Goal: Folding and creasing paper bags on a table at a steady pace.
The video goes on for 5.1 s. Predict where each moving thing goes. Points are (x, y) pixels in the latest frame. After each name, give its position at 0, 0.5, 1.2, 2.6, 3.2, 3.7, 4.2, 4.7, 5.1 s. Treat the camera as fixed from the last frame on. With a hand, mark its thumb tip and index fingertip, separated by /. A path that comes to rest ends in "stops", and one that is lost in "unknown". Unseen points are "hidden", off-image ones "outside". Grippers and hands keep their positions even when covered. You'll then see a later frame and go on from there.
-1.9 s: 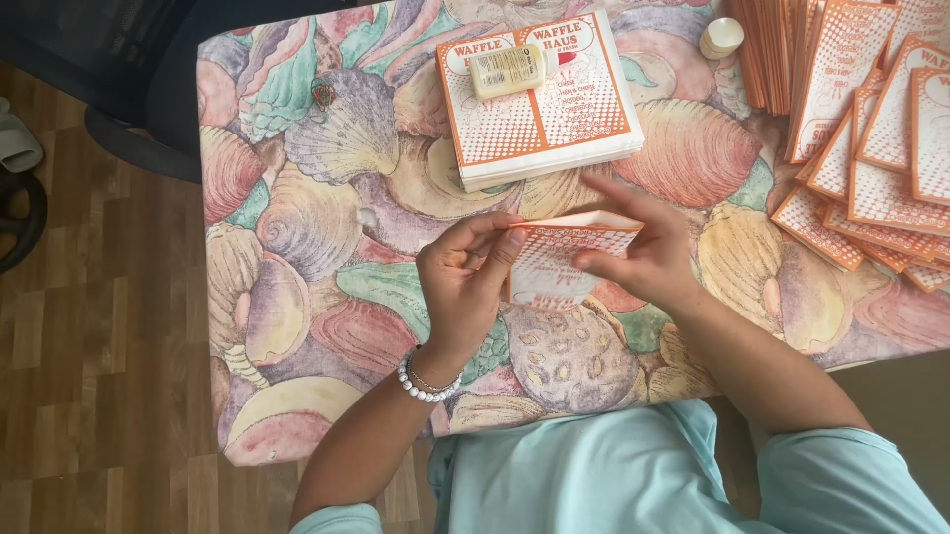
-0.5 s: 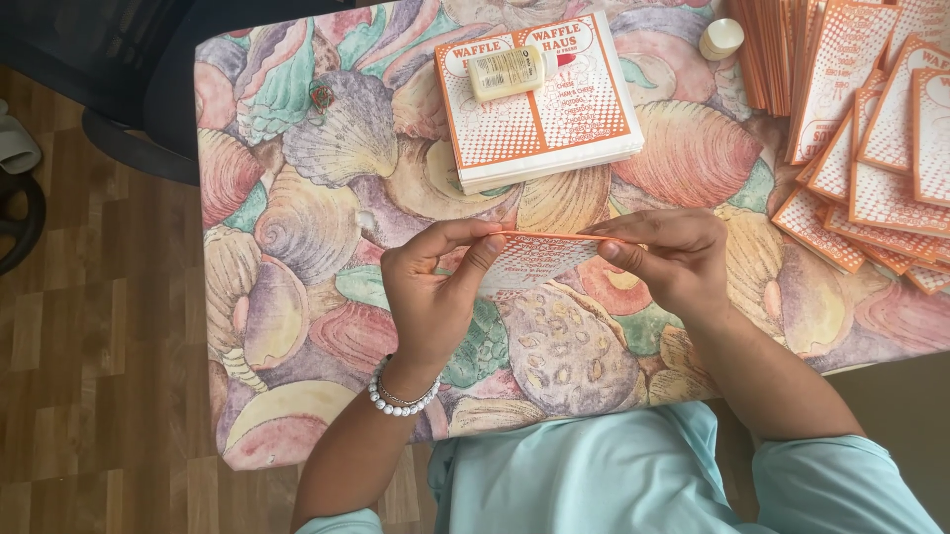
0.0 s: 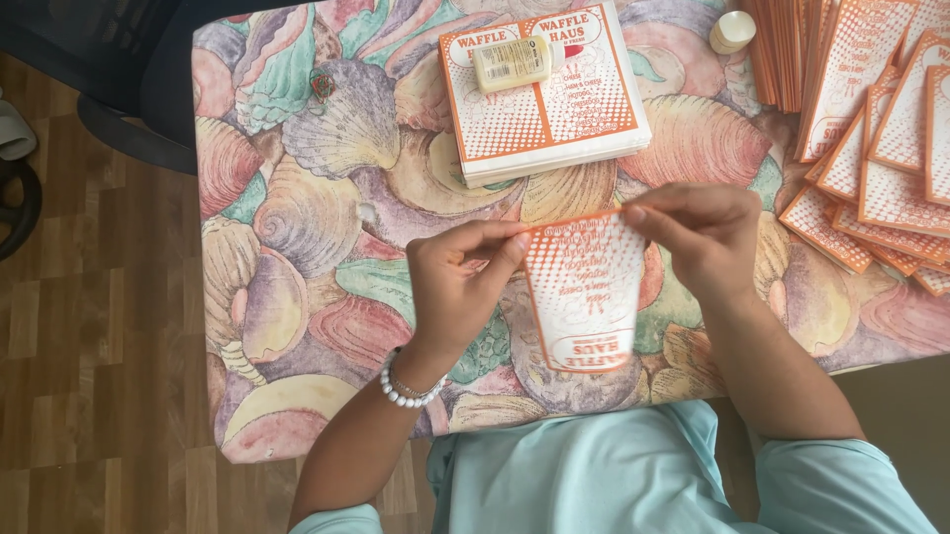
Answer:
folded orange and white paper bag: (585, 289) (564, 221) (592, 215) (588, 214) stops
left hand: (526, 235)/(526, 232) (512, 211)/(510, 201) (537, 258)/(547, 218) (541, 268)/(556, 214) (531, 266)/(556, 214) (545, 269)/(561, 216) stops
right hand: (633, 205)/(629, 207) (529, 260)/(535, 250) (577, 261)/(585, 264) (615, 257)/(609, 254) (632, 250)/(628, 247) (589, 258)/(588, 262) (634, 249)/(631, 243) (585, 198)/(566, 179) (654, 204)/(651, 208)

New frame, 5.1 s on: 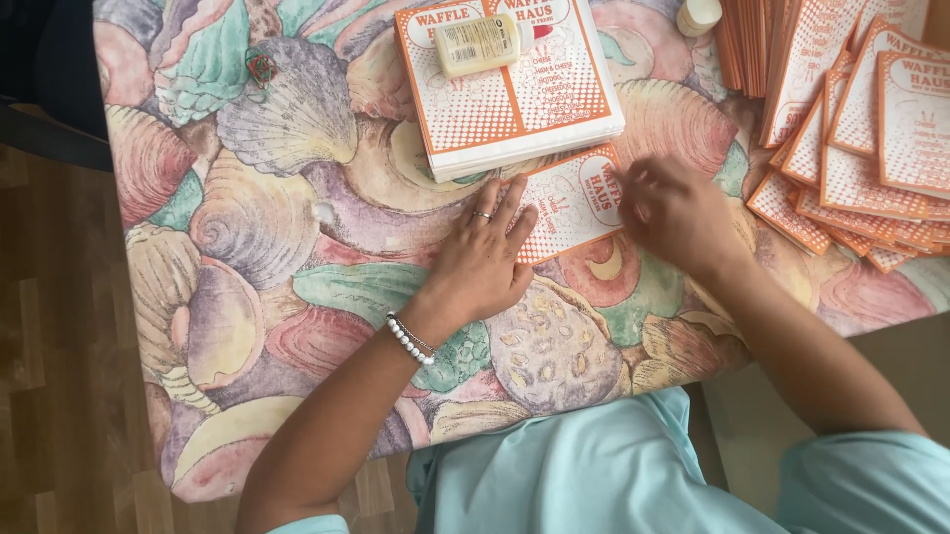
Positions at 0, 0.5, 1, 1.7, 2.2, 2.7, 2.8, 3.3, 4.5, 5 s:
folded orange and white paper bag: (560, 206) (551, 207) (545, 214) (565, 245) (652, 159) (890, 93) stops
left hand: (516, 267)/(529, 216) (512, 270)/(527, 210) (527, 252)/(514, 210) (562, 227)/(554, 232) (602, 194)/(593, 191) (472, 166)/(468, 138) (469, 164)/(469, 140) (468, 142)/(459, 136) (464, 135)/(433, 130) (459, 135)/(448, 132)
right hand: (626, 196)/(623, 200) (591, 242)/(571, 224) (623, 181)/(601, 153) (573, 243)/(583, 217) (683, 186)/(728, 115) (885, 51)/outside (762, 77)/(809, 13) (483, 143)/(479, 139) (490, 122)/(503, 115) (476, 142)/(471, 130)

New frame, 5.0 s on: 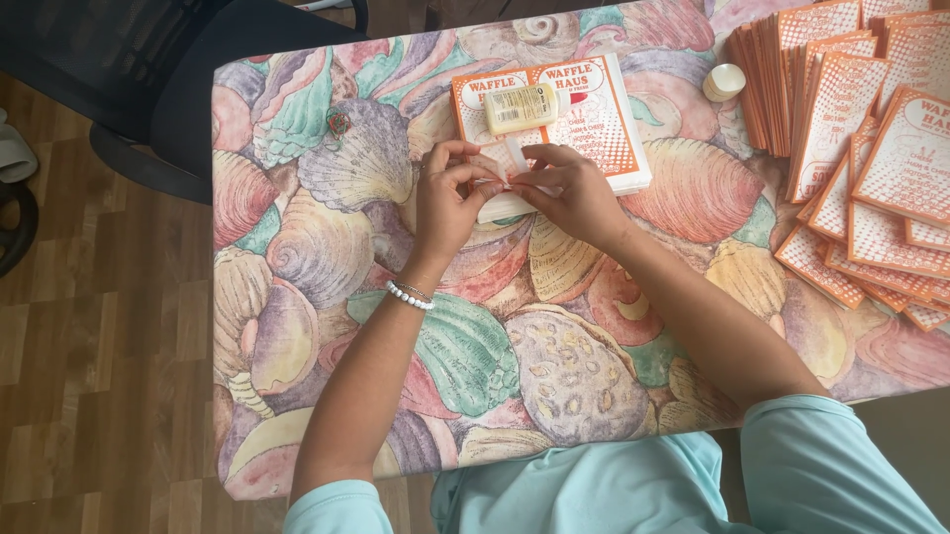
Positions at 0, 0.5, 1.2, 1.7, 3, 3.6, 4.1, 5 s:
unfolded printed paper bag sheet: (546, 128) (547, 128) (546, 127) (542, 123) (560, 194) (546, 200) (550, 201) (554, 200)
small glue bottle with red tip: (522, 107) (522, 107) (518, 109) (557, 64) (514, 111) stops
left hand: (504, 184)/(494, 182) (498, 179)/(497, 173) (488, 177)/(491, 156) (494, 150)/(474, 163) (473, 201)/(483, 192) (456, 216)/(469, 208) (458, 218)/(472, 221) (466, 218)/(475, 233)
right hand: (519, 190)/(515, 180) (521, 180)/(524, 172) (522, 139)/(525, 95) (558, 100)/(559, 58) (600, 206)/(625, 185) (606, 227)/(642, 167) (611, 222)/(640, 172) (618, 205)/(709, 144)

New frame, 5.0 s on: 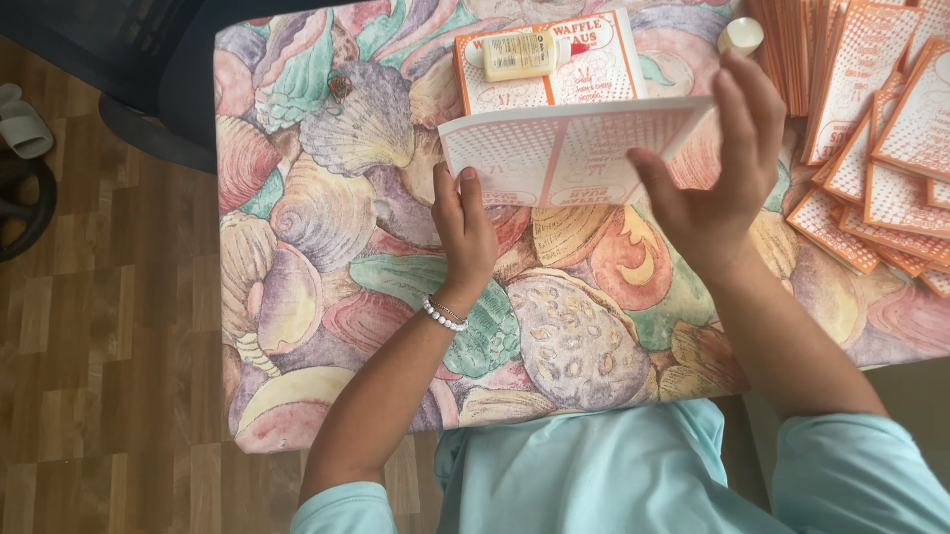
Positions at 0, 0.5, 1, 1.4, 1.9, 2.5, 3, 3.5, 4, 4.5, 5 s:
unfolded printed paper bag sheet: (557, 156) (558, 172) (574, 280) stops
left hand: (465, 172)/(475, 189) (473, 190)/(484, 192) (484, 223)/(481, 203) (498, 224)/(500, 215) (493, 223)/(499, 223) (489, 225)/(495, 227) (497, 227)/(510, 226) (500, 232)/(505, 235) (495, 238)/(496, 243) (497, 231)/(494, 237) (497, 236)/(505, 234)
right hand: (619, 150)/(714, 75) (519, 132)/(556, 139) (531, 218)/(533, 218) (534, 218)/(537, 218) (535, 214)/(532, 202) (557, 212)/(554, 207) (567, 225)/(554, 223) (569, 229)/(552, 225) (566, 231)/(551, 222) (562, 231)/(536, 222) (564, 231)/(538, 224)

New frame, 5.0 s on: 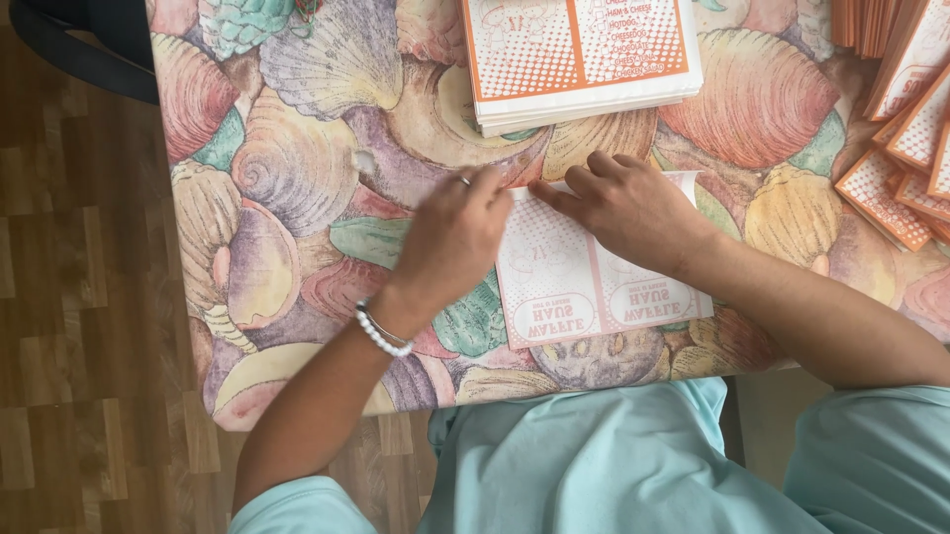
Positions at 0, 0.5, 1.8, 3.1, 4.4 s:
left hand: (503, 204)/(512, 200) (522, 242)/(535, 193) (529, 229)/(550, 184) (554, 223)/(586, 180) (571, 223)/(593, 180)
right hand: (581, 199)/(551, 189) (580, 199)/(563, 186) (613, 191)/(599, 185) (637, 187)/(620, 180) (669, 179)/(655, 179)

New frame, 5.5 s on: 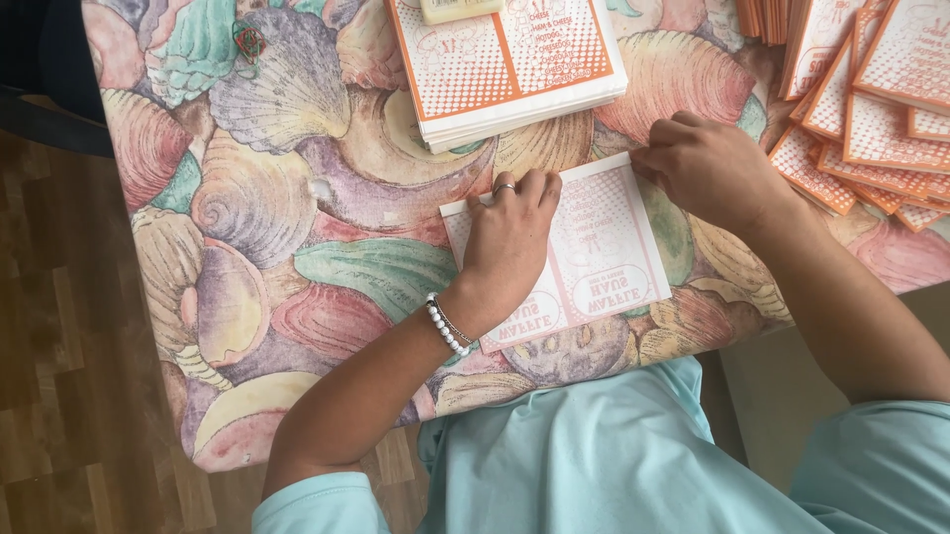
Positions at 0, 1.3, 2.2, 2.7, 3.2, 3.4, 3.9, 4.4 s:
unfolded printed paper bag sheet: (554, 252) (548, 252) (551, 254) (551, 260) (613, 198) (556, 167) (557, 167) (572, 166)
left hand: (527, 219)/(546, 177) (481, 228)/(504, 191) (552, 208)/(538, 165) (552, 210)/(544, 179) (535, 190)/(524, 188) (482, 181)/(473, 196) (489, 193)/(485, 179) (491, 194)/(495, 171)
right hand: (645, 168)/(635, 168) (632, 166)/(638, 171) (624, 166)/(613, 174) (682, 129)/(659, 113) (691, 111)/(691, 86) (714, 120)/(683, 71) (590, 180)/(607, 137) (637, 151)/(725, 56)

